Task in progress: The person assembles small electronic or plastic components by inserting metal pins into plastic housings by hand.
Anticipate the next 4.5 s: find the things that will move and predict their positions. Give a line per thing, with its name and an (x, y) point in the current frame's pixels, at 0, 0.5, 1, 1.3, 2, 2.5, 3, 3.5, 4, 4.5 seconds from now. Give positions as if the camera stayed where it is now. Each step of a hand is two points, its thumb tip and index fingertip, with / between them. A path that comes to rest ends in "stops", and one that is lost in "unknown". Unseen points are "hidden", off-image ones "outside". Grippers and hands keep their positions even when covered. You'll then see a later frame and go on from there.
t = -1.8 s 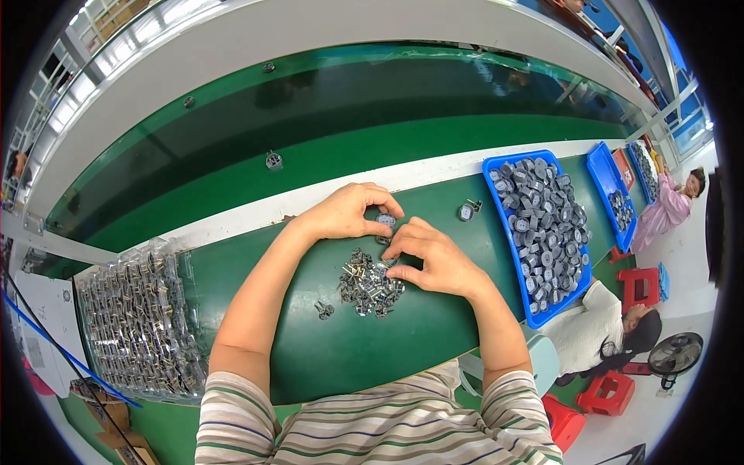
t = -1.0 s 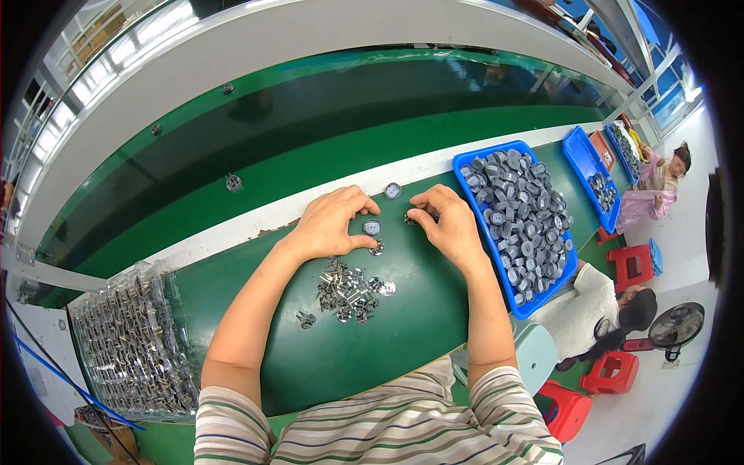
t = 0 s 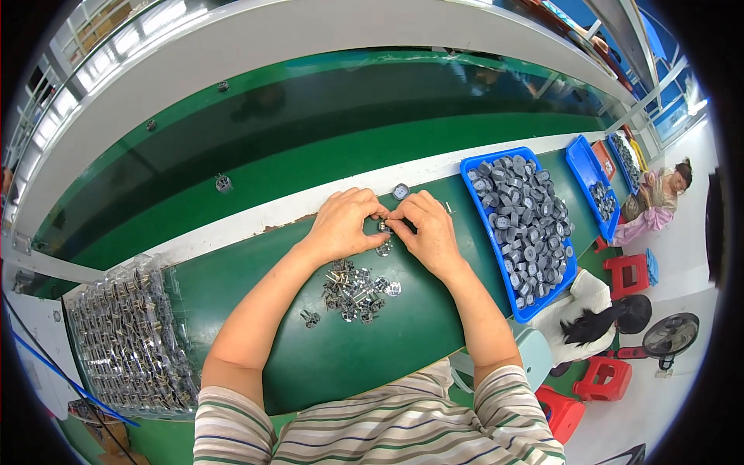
grey round plastic housing: (384, 227) (355, 198) (239, 202) stops
grey round plastic housing: (401, 192) (401, 192) (401, 192) (401, 192) (401, 192) (401, 192) (401, 192) (388, 221) (385, 219) (389, 230)
metal pin insert: (385, 224) (375, 194) (240, 199) stops
metal pin insert: (384, 248) (384, 248) (384, 248) (384, 248) (384, 248) (384, 248) (384, 248) (384, 248) (401, 242) (397, 226)
left hand: (382, 237)/(378, 217) (362, 206)/(360, 190) (328, 178)/(322, 146) (359, 205)/(372, 189) (344, 196)/(349, 189) (346, 203)/(351, 197) (352, 199)/(357, 194) (377, 225)/(387, 186) (380, 237)/(392, 203) (382, 242)/(381, 220)
right hand: (393, 221)/(398, 217) (425, 193)/(425, 197) (431, 198)/(431, 180) (503, 344)/(501, 336) (423, 385)/(428, 379) (444, 378)/(452, 381) (408, 205)/(411, 183) (393, 221)/(396, 198) (386, 251)/(399, 243) (393, 224)/(399, 219)

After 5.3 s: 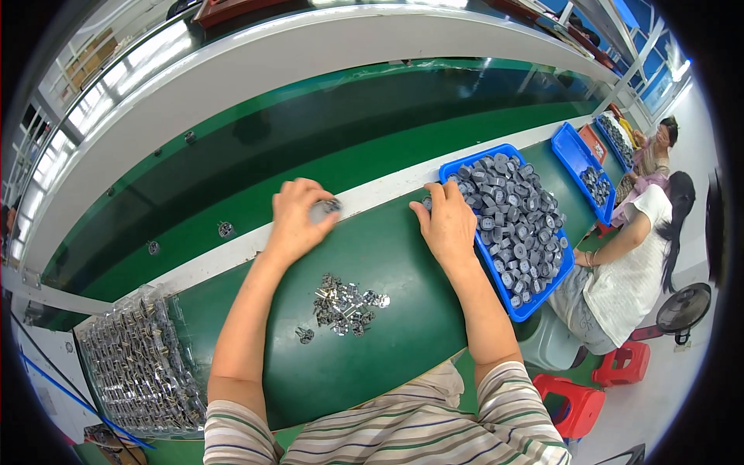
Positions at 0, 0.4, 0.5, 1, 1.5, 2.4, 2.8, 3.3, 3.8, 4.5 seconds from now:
grey round plastic housing: (320, 212) (286, 196) (179, 246) stops
grey round plastic housing: (427, 206) (382, 226) (368, 235) (373, 240) (370, 244) (353, 226) (354, 228) (356, 230) (361, 241) (356, 245)
metal pin insert: (332, 206) (285, 194) (178, 244) stops
metal pin insert: hidden hidden hidden (374, 230) (392, 214) (414, 204) stops
metal pin insert: hidden hidden hidden hidden hidden hidden (370, 256) (392, 238) (388, 238) (365, 242)
left hand: (333, 215)/(328, 200) (296, 201)/(286, 189) (303, 195)/(287, 172) (372, 252)/(369, 232) (375, 255)/(367, 243) (364, 236)/(361, 218) (363, 236)/(359, 219) (363, 239)/(360, 220) (368, 252)/(365, 232) (370, 252)/(365, 234)
right hand: (419, 206)/(431, 190) (386, 227)/(385, 216) (372, 239)/(369, 228) (379, 226)/(379, 221) (401, 213)/(402, 210) (347, 297)/(334, 287) (365, 246)/(369, 248) (399, 231)/(390, 224) (392, 233)/(398, 230) (375, 234)/(380, 229)

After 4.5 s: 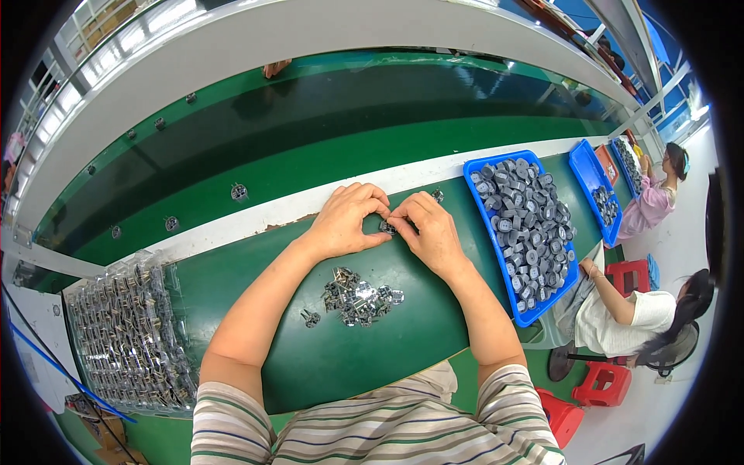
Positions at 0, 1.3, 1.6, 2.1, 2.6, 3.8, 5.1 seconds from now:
grey round plastic housing: (386, 228) (297, 168) stops
metal pin insert: (437, 196) (437, 196) (437, 196) (437, 196) hidden (405, 209) (407, 208)
metal pin insert: (388, 227) (296, 165) stops
metal pin insert: hidden hidden (356, 278) (386, 225) (415, 205) (363, 212) (391, 219)
left hand: (385, 239)/(382, 219) (304, 172)/(292, 150) (376, 203)/(381, 185) (374, 209)/(381, 202) (369, 205)/(380, 197) (376, 222)/(375, 198) (392, 230)/(399, 206)
right hand: (394, 221)/(400, 216) (355, 290)/(353, 280) (362, 277)/(362, 274) (392, 236)/(398, 234) (419, 198)/(425, 193) (409, 206)/(412, 204) (417, 200)/(420, 200)

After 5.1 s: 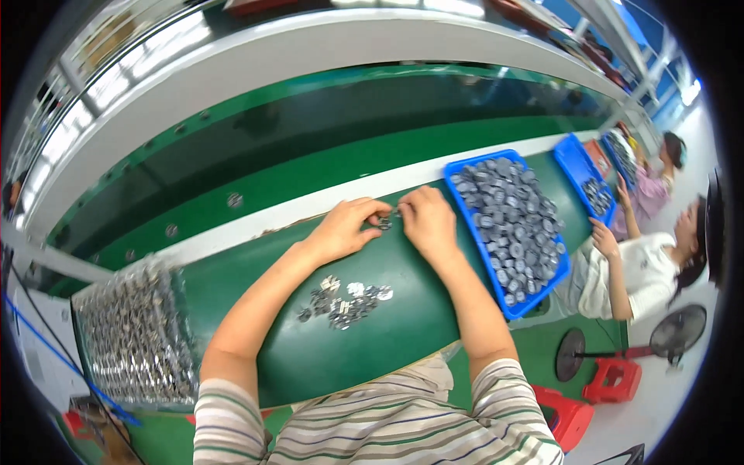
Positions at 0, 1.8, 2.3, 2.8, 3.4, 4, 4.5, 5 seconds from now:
handful of grey plastic housings: hidden hidden hidden hidden hidden hidden (530, 173) (440, 196)
right hand: (407, 206)/(410, 205) (475, 171)/(478, 162) (457, 210)/(470, 190) (480, 196)/(483, 175) (501, 184)/(507, 171) (512, 183)/(516, 174) (524, 171)/(528, 167) (432, 219)/(437, 206)

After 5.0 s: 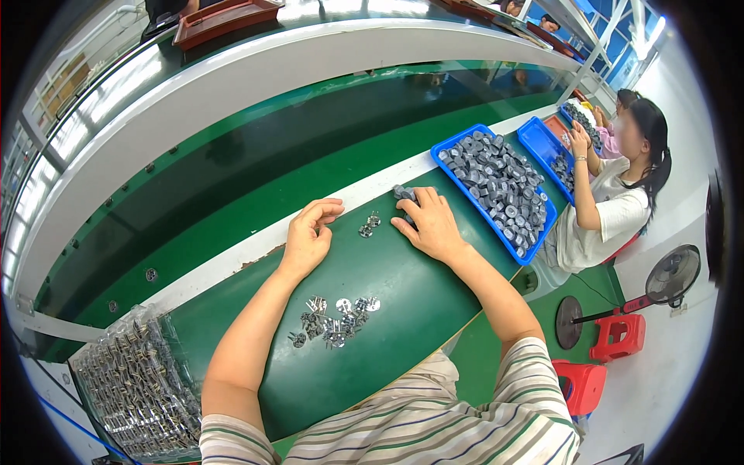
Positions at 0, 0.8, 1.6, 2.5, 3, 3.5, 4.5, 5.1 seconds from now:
metal pin insert: (365, 231) (363, 233) (376, 200) hidden hidden (373, 256) (357, 241) (354, 239)
handful of grey plastic housings: (406, 198) (431, 207) stops
grey round plastic housing: hidden hidden hidden (340, 231) hidden hidden (336, 252) (336, 252)
left hand: (322, 228)/(343, 208) (326, 224)/(344, 211) (328, 223)/(343, 211) (339, 243)/(336, 219) (343, 235)/(340, 232) (367, 270)/(358, 229) (362, 259)/(351, 240) (361, 258)/(349, 242)
right hand: (401, 221)/(404, 208) (370, 236)/(368, 223) (382, 196)/(386, 191) (366, 209)/(359, 211) (359, 232)/(360, 234) (374, 254)/(374, 251) (363, 240)/(369, 236) (362, 240)/(369, 237)

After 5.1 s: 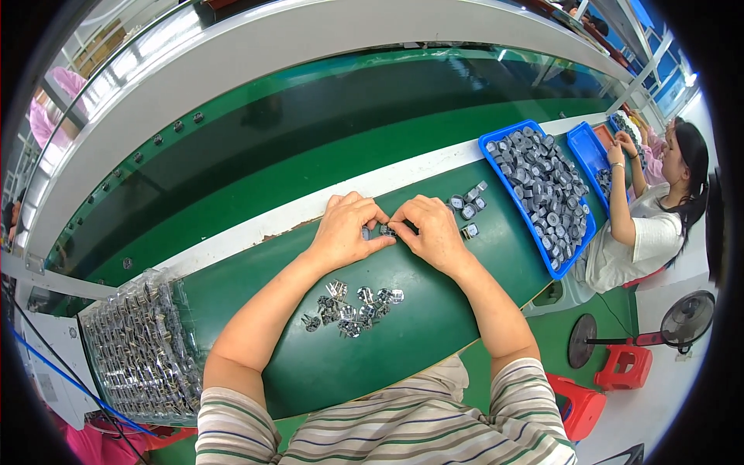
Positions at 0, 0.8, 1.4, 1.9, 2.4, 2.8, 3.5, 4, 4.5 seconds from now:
metal pin insert: (387, 230) (336, 176) (262, 172) stops
grey round plastic housing: (385, 231) (329, 178) (262, 175) stops
grey round plastic housing: hidden (450, 213) (399, 230) (377, 228) (378, 218) (376, 219) (364, 223) (372, 223) (374, 227)
metal pin insert: hidden hidden hidden hidden hidden (375, 299) (394, 247) (393, 224) (389, 233)
left hand: (391, 245)/(380, 226) (336, 193)/(328, 179) (358, 232)/(363, 214) (386, 242)/(375, 222) (381, 231)/(381, 214) (379, 230)/(375, 213) (371, 231)/(357, 215) (377, 236)/(364, 215) (374, 243)/(372, 217)
right hand: (394, 226)/(402, 223) (456, 201)/(454, 189) (406, 237)/(393, 218) (393, 228)/(386, 215) (409, 217)/(407, 211) (369, 312)/(361, 300) (392, 233)/(392, 228) (395, 233)/(398, 229) (397, 228)/(398, 221)

